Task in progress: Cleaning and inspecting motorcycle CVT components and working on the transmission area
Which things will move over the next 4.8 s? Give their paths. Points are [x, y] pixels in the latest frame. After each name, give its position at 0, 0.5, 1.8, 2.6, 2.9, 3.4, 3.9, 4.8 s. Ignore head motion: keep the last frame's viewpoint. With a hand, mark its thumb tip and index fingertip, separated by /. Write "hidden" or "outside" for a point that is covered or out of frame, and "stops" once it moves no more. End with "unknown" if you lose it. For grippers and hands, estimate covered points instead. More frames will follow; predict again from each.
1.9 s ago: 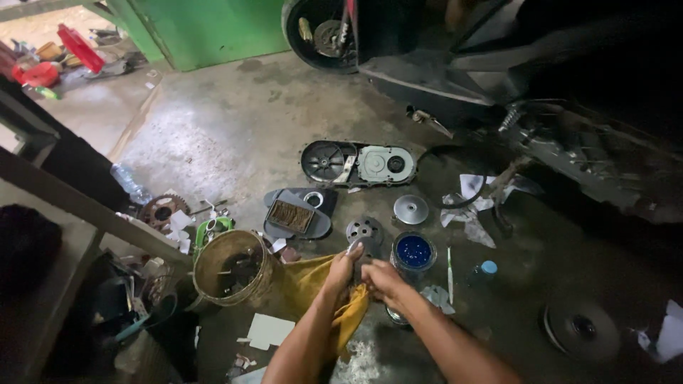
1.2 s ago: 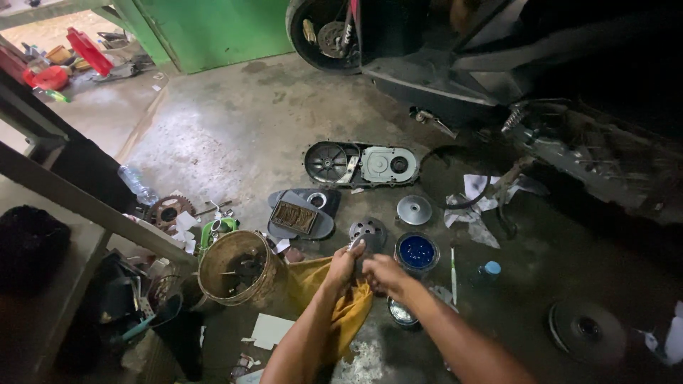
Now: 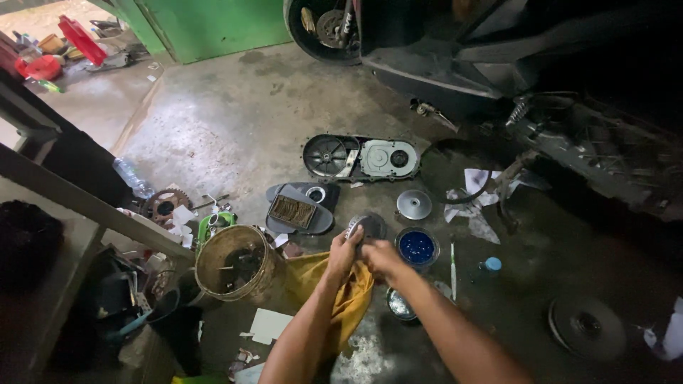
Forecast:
silver variator pulley with ribbed rim: [361, 237] [361, 239] [316, 239] [303, 224] [308, 225] [316, 221] [321, 231] [325, 228]
yellow cloth: [337, 294] [337, 294] [333, 292] [347, 267] [344, 263] [343, 222] [337, 223] [345, 226]
left hand: [364, 226]/[363, 236] [354, 225]/[356, 232] [304, 226]/[316, 228] [284, 209]/[301, 213] [287, 210]/[306, 214] [297, 206]/[313, 207] [327, 216]/[335, 227] [320, 220]/[328, 229]
right hand: [360, 249]/[363, 251] [383, 256]/[368, 244] [345, 283]/[350, 280] [372, 232]/[352, 237] [361, 238]/[353, 234] [333, 221]/[350, 209] [329, 237]/[328, 229] [324, 235]/[319, 221]

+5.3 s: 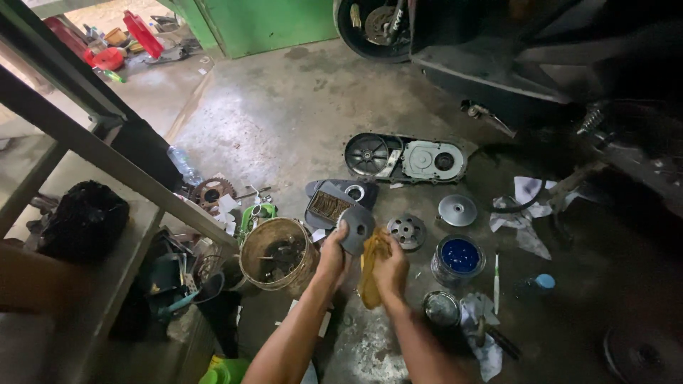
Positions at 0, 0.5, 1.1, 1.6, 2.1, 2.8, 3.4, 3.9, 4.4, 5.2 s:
silver variator pulley with ribbed rim: [356, 229] [359, 228] [358, 216] [372, 211] [374, 214] [426, 214] [423, 225] [363, 238] [356, 241] [370, 239]
yellow cloth: [372, 267] [374, 281] [376, 300] stops
small metal sleeve bushing: hidden hidden hidden [435, 216] [432, 203] [464, 219] [463, 233] [398, 242] [397, 242] [419, 247]
left hand: [346, 220]/[355, 220] [342, 216]/[358, 216] [347, 204]/[356, 207] [358, 199]/[370, 211] [362, 196]/[374, 210] [417, 196]/[420, 204] [414, 209]/[416, 211] [351, 225]/[362, 229] [341, 228]/[354, 229] [356, 224]/[372, 229]
right hand: [377, 240]/[379, 233] [407, 244]/[397, 252] [401, 230]/[403, 227] [439, 224]/[433, 217] [434, 211]/[433, 200] [454, 225]/[465, 213] [450, 241]/[460, 228] [391, 251]/[397, 236] [406, 248]/[403, 233] [424, 253]/[411, 236]

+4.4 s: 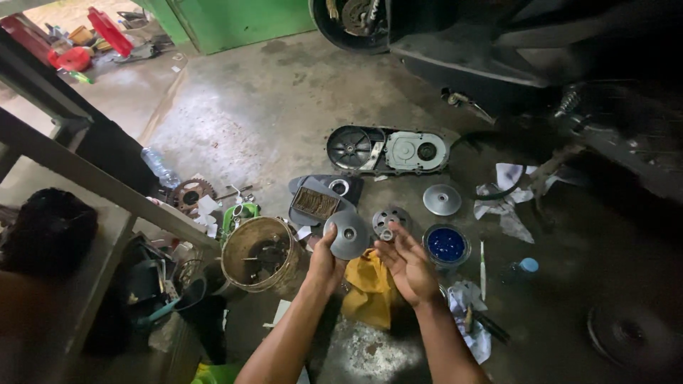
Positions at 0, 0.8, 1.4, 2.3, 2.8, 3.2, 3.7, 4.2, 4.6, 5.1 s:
silver variator pulley with ribbed rim: [346, 235] [359, 233] [364, 234] [367, 236] stops
small metal sleeve bushing: [386, 235] [408, 239] [398, 241] [385, 239] [385, 244] [383, 243] [380, 242] [383, 246] stops
left hand: [330, 223]/[343, 223] [345, 219]/[361, 222] [350, 219]/[365, 222] [358, 219]/[367, 226] [366, 221]/[370, 230] [373, 226]/[372, 234] [369, 226]/[370, 231] [378, 231]/[376, 235] stops
right hand: [395, 240]/[391, 225] [413, 245]/[400, 228] [410, 244]/[400, 228] [384, 248]/[394, 232] [384, 251]/[382, 236] [378, 251]/[384, 236] [378, 251]/[384, 239] [380, 247]/[387, 246] [376, 249]/[385, 240] [374, 247]/[384, 246]

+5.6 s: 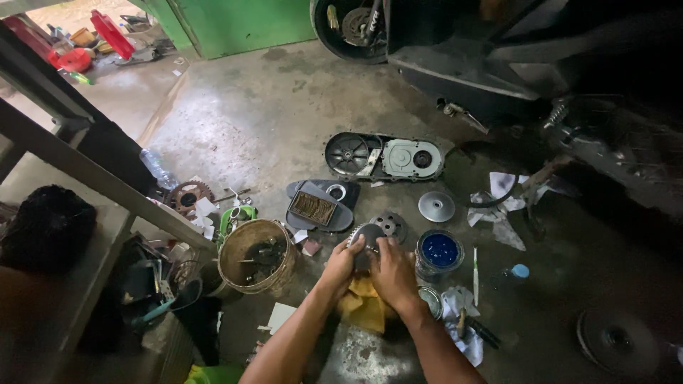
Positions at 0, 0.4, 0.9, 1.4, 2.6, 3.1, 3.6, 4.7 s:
small metal sleeve bushing: [372, 251] [373, 247] [373, 247] [373, 243] [359, 244] [362, 239] [374, 242] [377, 249]
left hand: [368, 234]/[368, 237] [359, 233]/[370, 239] [370, 225]/[371, 226] [363, 234]/[368, 236] [351, 237]/[360, 243] [354, 236]/[361, 236] [362, 239]/[367, 239] [367, 250]/[361, 241]
right hand: [369, 251]/[378, 245] [369, 250]/[379, 248] [366, 248]/[379, 249] [370, 252]/[380, 247] [379, 251]/[378, 242] [386, 241]/[391, 234] [390, 245]/[391, 244] [373, 253]/[380, 250]

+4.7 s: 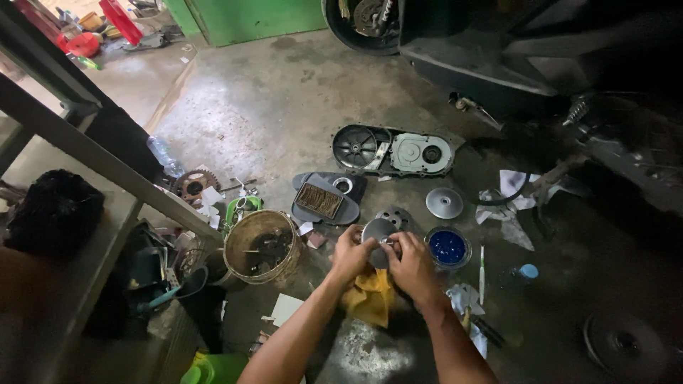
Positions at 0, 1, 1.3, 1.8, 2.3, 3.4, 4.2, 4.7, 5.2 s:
left hand: [376, 243]/[369, 233] [388, 248]/[385, 228] stops
right hand: [383, 246]/[389, 243] [402, 240]/[399, 254] [403, 245]/[401, 243] [400, 240]/[395, 245] [399, 240]/[392, 249] [400, 241]/[389, 254] [399, 238]/[388, 253] [403, 249]/[395, 248] [393, 255]/[398, 238]

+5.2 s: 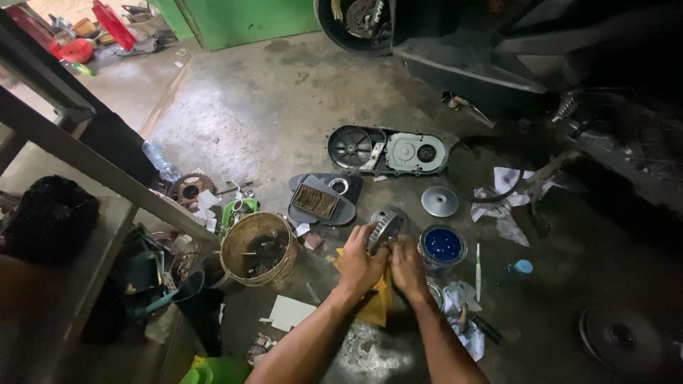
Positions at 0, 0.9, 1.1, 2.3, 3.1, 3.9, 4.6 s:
right hand: [390, 256]/[395, 239] [399, 254]/[396, 243] [396, 236]/[386, 259] [389, 242]/[393, 250] [386, 245]/[394, 243] [386, 243]/[390, 249] [389, 255]/[394, 254]

